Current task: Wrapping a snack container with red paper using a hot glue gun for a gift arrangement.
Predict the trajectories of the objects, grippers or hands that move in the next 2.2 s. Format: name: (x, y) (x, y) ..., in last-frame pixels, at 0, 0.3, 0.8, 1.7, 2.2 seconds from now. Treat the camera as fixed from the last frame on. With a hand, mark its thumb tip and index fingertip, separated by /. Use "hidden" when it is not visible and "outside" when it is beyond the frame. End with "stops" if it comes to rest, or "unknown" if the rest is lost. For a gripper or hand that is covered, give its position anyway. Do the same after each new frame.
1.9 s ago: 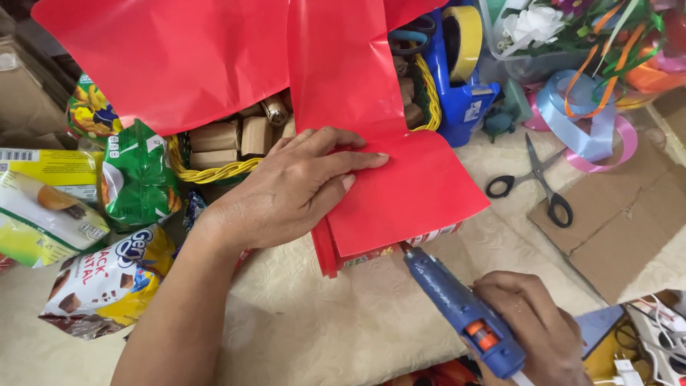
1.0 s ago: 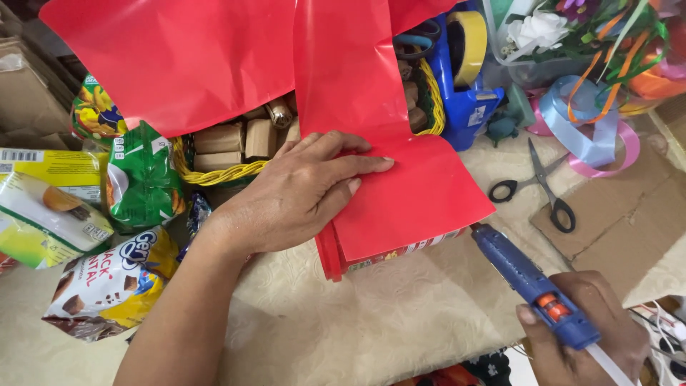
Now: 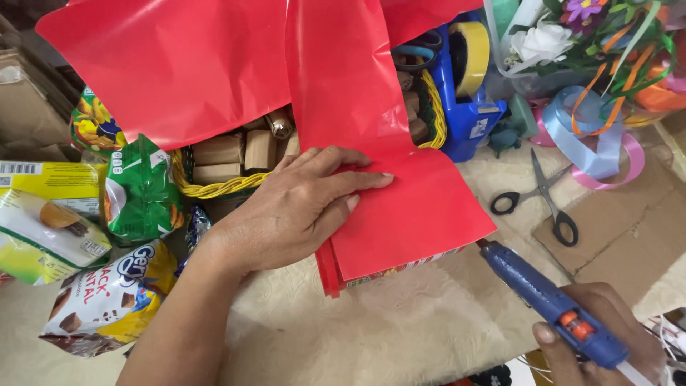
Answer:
blue hot glue gun: (555, 306) (553, 307) (572, 301) (489, 333) (489, 327)
right hand: (540, 319)/(552, 308) (540, 322)/(552, 303) (560, 323)/(552, 312) (481, 344)/(488, 313) (481, 334)/(502, 332)

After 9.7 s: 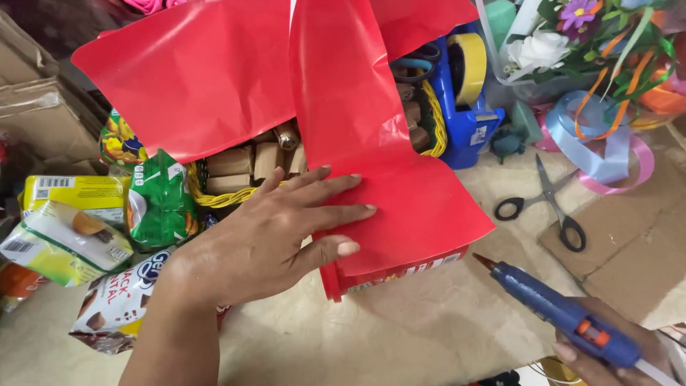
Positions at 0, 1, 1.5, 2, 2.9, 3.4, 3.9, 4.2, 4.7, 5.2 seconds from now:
blue hot glue gun: (566, 315) (422, 340) (408, 342) (409, 342) (442, 333) (472, 331) (525, 324) (549, 318) (482, 345) (412, 347)
left hand: (350, 246)/(373, 215) (336, 259)/(367, 209) (333, 247)/(367, 209) stops
right hand: (589, 350)/(568, 313) (429, 371)/(431, 318) (440, 326)/(428, 320) (442, 328)/(435, 330) (466, 334)/(473, 336) (486, 345)/(497, 340) (528, 357)/(532, 327) (537, 337)/(551, 333) (480, 355)/(486, 326) (430, 339)/(429, 327)

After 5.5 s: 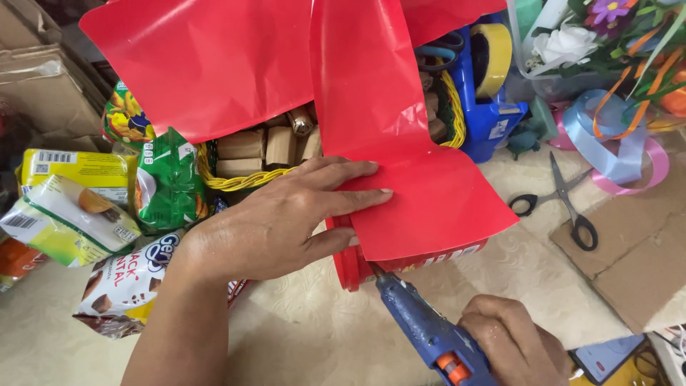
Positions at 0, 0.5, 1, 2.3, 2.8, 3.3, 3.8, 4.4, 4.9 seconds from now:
blue hot glue gun: (432, 335) (490, 322) (564, 301) (532, 312) (533, 331) (441, 288) (452, 313) (447, 285) (456, 334)
long glossy red paper strip: (378, 124) (381, 124) (381, 122) (380, 120) (378, 117) (372, 105) stops
left hand: (354, 236)/(390, 197) (354, 237)/(392, 197) (351, 233)/(392, 197) (357, 211)/(386, 194) (357, 207)/(385, 192) (354, 200)/(363, 197) (354, 199)/(367, 186) (354, 201)/(354, 202) (350, 200)/(352, 199)
right hand: (472, 327)/(464, 329) (486, 321)/(508, 327) (556, 307)/(579, 331) (519, 315)/(546, 326) (521, 342)/(535, 300) (447, 309)/(455, 279) (462, 325)/(478, 317) (453, 303)/(473, 294) (479, 338)/(470, 316)

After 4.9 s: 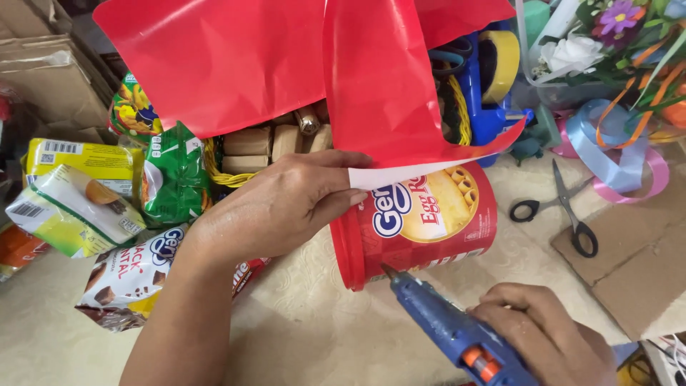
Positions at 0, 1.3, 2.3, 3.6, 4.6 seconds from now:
blue hot glue gun: (459, 335) (498, 333) (563, 314) (555, 326) (557, 314)
right hand: (482, 339)/(473, 317) (494, 361)/(502, 304) (555, 329)/(575, 331) (543, 333)/(559, 323) (546, 321)/(570, 339)

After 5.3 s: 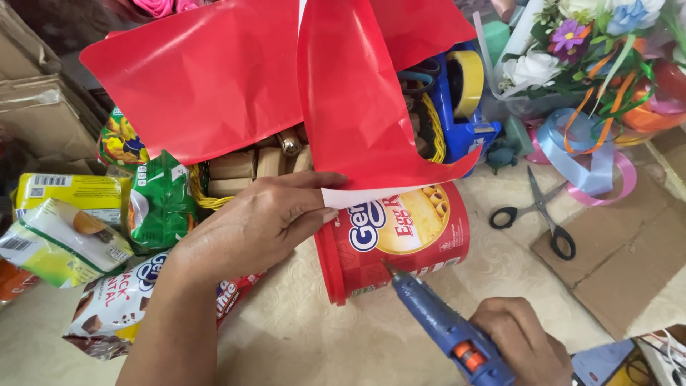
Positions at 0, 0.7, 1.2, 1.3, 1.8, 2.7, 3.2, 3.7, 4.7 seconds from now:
blue hot glue gun: (452, 330) (535, 299) (532, 249) (539, 260) (560, 308) (493, 305) (495, 296) (461, 266) (646, 260)
long glossy red paper strip: (358, 118) (358, 117) (358, 117) (358, 117) (358, 118) (354, 118) (356, 116) (357, 118) (369, 107)
left hand: (332, 214)/(328, 229) (328, 215)/(338, 220) (328, 215)/(336, 222) (328, 215)/(334, 223) (331, 215)/(327, 231) (327, 215)/(336, 221) (327, 214)/(343, 214) (325, 215)/(343, 213) (321, 215)/(330, 213)
right hand: (467, 340)/(472, 328) (527, 311)/(547, 302) (529, 267)/(555, 254) (534, 278)/(554, 271) (547, 324)/(568, 318) (488, 316)/(513, 319) (487, 311)/(500, 282) (467, 283)/(490, 284) (629, 290)/(662, 276)

